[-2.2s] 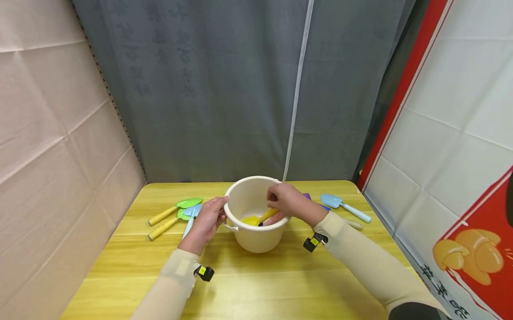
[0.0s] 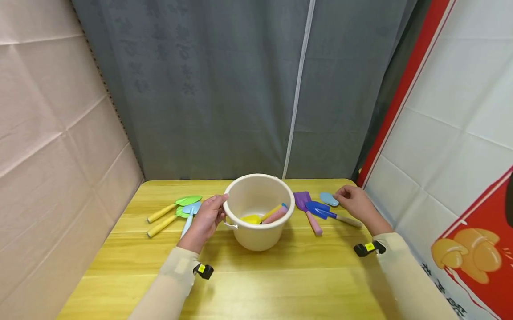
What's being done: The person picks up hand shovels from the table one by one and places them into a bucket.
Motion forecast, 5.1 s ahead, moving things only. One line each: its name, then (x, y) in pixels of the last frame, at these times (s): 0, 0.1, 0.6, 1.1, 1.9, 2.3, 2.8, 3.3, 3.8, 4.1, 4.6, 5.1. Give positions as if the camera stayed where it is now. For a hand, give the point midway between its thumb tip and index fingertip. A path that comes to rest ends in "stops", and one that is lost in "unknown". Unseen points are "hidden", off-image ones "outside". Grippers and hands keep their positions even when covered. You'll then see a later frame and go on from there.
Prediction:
right hand: (336, 198) (339, 201) (347, 213) (348, 222) (349, 225) (348, 226) (348, 223) (348, 220) (349, 213) (349, 212) (348, 210) (348, 206)

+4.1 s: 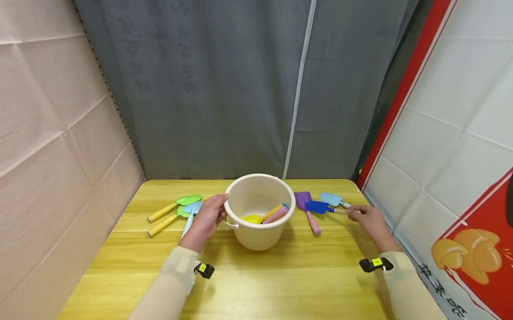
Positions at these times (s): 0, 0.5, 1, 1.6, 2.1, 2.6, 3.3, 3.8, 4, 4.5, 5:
dark blue shovel with wooden handle: (331, 210) (331, 208) (331, 207) (330, 198) (329, 193) (326, 188) (322, 185) (311, 186) (307, 186) (297, 190) (289, 194)
right hand: (349, 212) (348, 210) (349, 207) (349, 199) (351, 194) (349, 190) (346, 186) (336, 186) (332, 186) (320, 189) (311, 191)

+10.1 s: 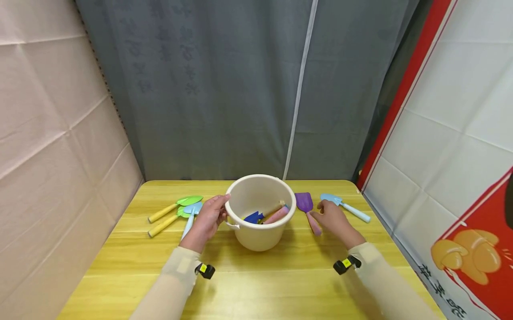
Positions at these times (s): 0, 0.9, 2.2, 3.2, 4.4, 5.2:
purple shovel with pink handle: (309, 213) (307, 212) (313, 211) (315, 209) (319, 196) (319, 190)
right hand: (315, 212) (314, 230) (324, 215) (327, 211) (334, 200) (335, 194)

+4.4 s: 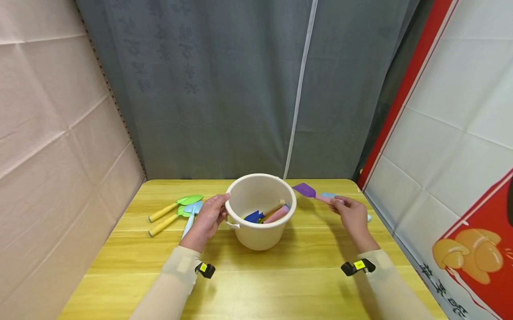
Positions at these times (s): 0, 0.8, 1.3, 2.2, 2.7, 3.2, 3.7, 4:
purple shovel with pink handle: (318, 197) (318, 192) (316, 189) (309, 183) (301, 186) (295, 188) (291, 190) (288, 190)
right hand: (335, 199) (335, 193) (335, 189) (330, 184) (323, 183) (316, 184) (310, 185) (307, 186)

